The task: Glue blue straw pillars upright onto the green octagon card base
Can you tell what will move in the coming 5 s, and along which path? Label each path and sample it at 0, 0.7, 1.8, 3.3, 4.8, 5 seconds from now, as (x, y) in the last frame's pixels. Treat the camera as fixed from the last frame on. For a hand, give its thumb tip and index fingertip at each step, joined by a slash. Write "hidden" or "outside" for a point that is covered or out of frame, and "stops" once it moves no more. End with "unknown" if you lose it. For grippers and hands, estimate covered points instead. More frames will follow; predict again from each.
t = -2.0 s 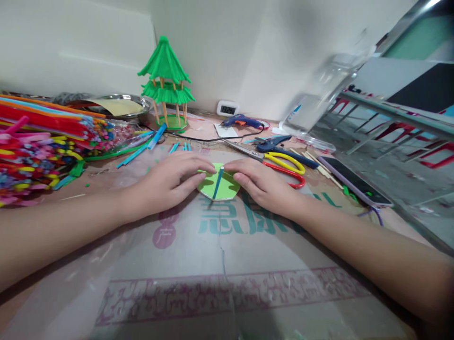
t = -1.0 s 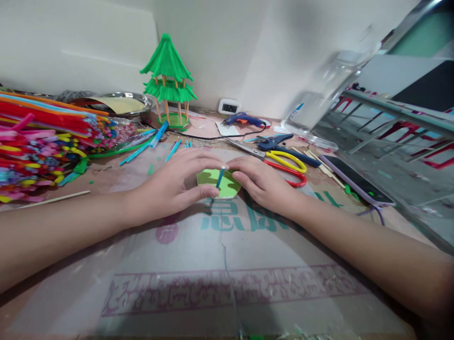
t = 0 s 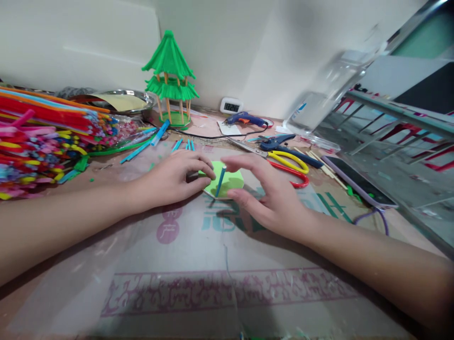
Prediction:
short blue straw pillar: (220, 183) (223, 178) (222, 182) (220, 182) (209, 183) (206, 187)
left hand: (212, 179)/(214, 182) (211, 179)/(210, 183) (195, 154)/(196, 164) (206, 160)/(196, 171) (205, 167)/(199, 172) (206, 172)/(200, 175)
right hand: (225, 192)/(217, 167) (216, 188)/(222, 193) (228, 177)/(225, 175) (247, 161)/(238, 161) (243, 187)/(234, 200) (242, 196)/(232, 202)

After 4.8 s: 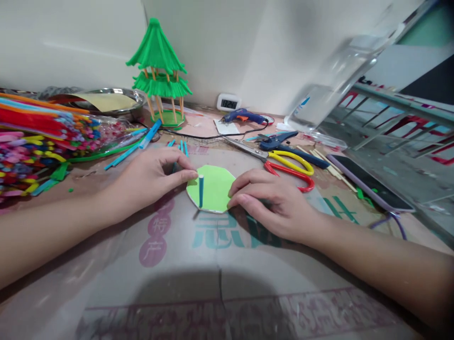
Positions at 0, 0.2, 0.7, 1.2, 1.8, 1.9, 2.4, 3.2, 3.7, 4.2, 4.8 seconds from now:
short blue straw pillar: (201, 192) (196, 196) (188, 205) (188, 213) (192, 209) (195, 207) (198, 196) (196, 176) stops
left hand: (197, 173)/(191, 178) (198, 177)/(192, 181) (197, 179)/(193, 181) (198, 178)/(195, 180) (197, 177)/(194, 181) (196, 176)/(191, 179) (197, 174)/(189, 182) (162, 110)/(157, 89) unknown
right hand: (238, 197)/(229, 211) (238, 207)/(227, 213) (244, 220)/(227, 217) (242, 220)/(230, 222) (240, 218)/(227, 219) (242, 221)/(227, 218) (239, 221)/(225, 216) (229, 102)/(212, 115) (175, 173)/(161, 190) (221, 130)/(227, 163) (252, 136)/(268, 147)

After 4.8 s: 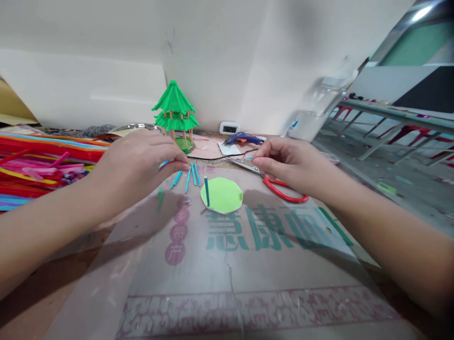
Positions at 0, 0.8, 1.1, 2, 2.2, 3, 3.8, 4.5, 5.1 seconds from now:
short blue straw pillar: (188, 179) (188, 179) (188, 179) (188, 179) (188, 179) (188, 179) (187, 180) (198, 175) (217, 166)
left hand: (187, 163)/(183, 166) (180, 166)/(178, 170) (178, 169)/(172, 172) (204, 189)/(217, 172) (199, 186)/(221, 180) (180, 171)/(180, 174) (187, 178)/(179, 181) (184, 181)/(188, 177) (210, 188)/(205, 198)
right hand: (248, 160)/(260, 167) (246, 177)/(251, 188) (246, 178)/(250, 187) (237, 197)/(228, 198) (237, 196)/(228, 198) (238, 195)/(229, 197) (237, 195)/(228, 196) (236, 196)/(227, 194) (243, 189)/(234, 191)

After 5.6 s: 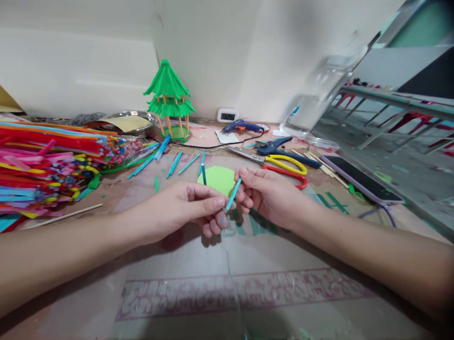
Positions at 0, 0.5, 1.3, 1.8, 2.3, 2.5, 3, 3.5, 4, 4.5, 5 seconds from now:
short blue straw pillar: (233, 194) (232, 195) (234, 208) (234, 210) (230, 214) (230, 214) (233, 203) (231, 204) (232, 203) (227, 217) (221, 187)
left hand: (237, 202)/(224, 219) (236, 202)/(224, 217) (241, 226)/(222, 231) (248, 244)/(230, 244) (241, 255)/(226, 249) (244, 257)/(229, 250) (235, 228)/(215, 228) (234, 225)/(220, 230) (237, 227)/(224, 232) (233, 223)/(231, 230) (224, 203)/(222, 200)
right hand: (235, 170)/(239, 187) (233, 169)/(236, 189) (226, 213)/(223, 216) (227, 206)/(230, 220) (231, 210)/(221, 231) (231, 208)/(221, 230) (247, 177)/(234, 199) (248, 187)/(233, 201) (245, 183)/(231, 198) (226, 191)/(224, 200) (279, 168)/(264, 156)

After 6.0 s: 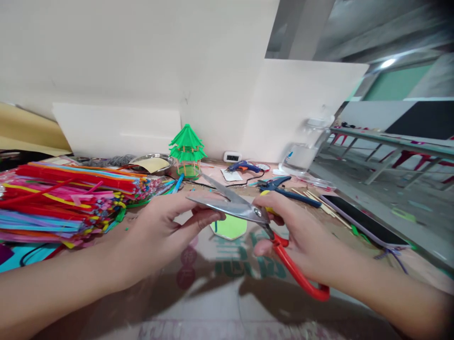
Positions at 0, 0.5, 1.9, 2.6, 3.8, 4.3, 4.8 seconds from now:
scissors with red and yellow handles: (265, 222) (265, 224) (282, 218) (269, 223) (268, 225) stops
left hand: (218, 213)/(226, 212) (209, 214)/(225, 214) (211, 212)/(225, 211) (207, 213)/(217, 229) (199, 212)/(213, 232) (198, 218)/(213, 237) (201, 215)/(213, 235)
right hand: (246, 242)/(247, 211) (247, 251)/(246, 217) (255, 237)/(251, 204) (254, 247)/(248, 213) (250, 246)/(250, 218) (245, 251)/(252, 221) (244, 265)/(250, 222)

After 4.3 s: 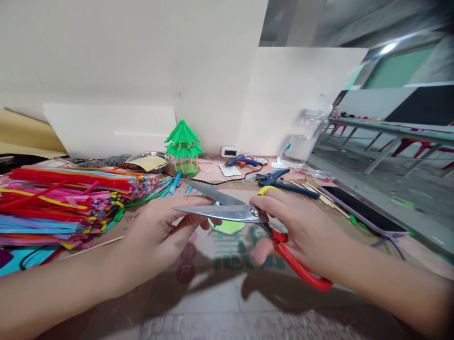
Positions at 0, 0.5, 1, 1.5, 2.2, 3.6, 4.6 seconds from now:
short blue straw pillar: (216, 203) (216, 203) (215, 206) (214, 210) (206, 220) (195, 203) (203, 219)
scissors with red and yellow handles: (265, 219) (263, 219) (265, 222) (269, 218) (260, 193) (257, 197) (257, 197)
blue hot glue gun: (242, 160) (242, 160) (242, 160) (242, 160) (242, 160) (237, 164) (259, 160)
small white paper card: (230, 170) (230, 170) (230, 170) (230, 170) (230, 170) (230, 170) (244, 193)
left hand: (194, 214)/(209, 232) (196, 211)/(209, 230) (194, 213)/(211, 226) (204, 212)/(217, 225) (220, 206)/(217, 195) (214, 217)/(211, 213) (216, 230)/(214, 225)
right hand: (243, 244)/(250, 215) (242, 259)/(248, 216) (244, 253)/(245, 213) (248, 229)/(249, 211) (262, 198)/(255, 186) (242, 167)/(246, 157) (262, 165)/(267, 168)

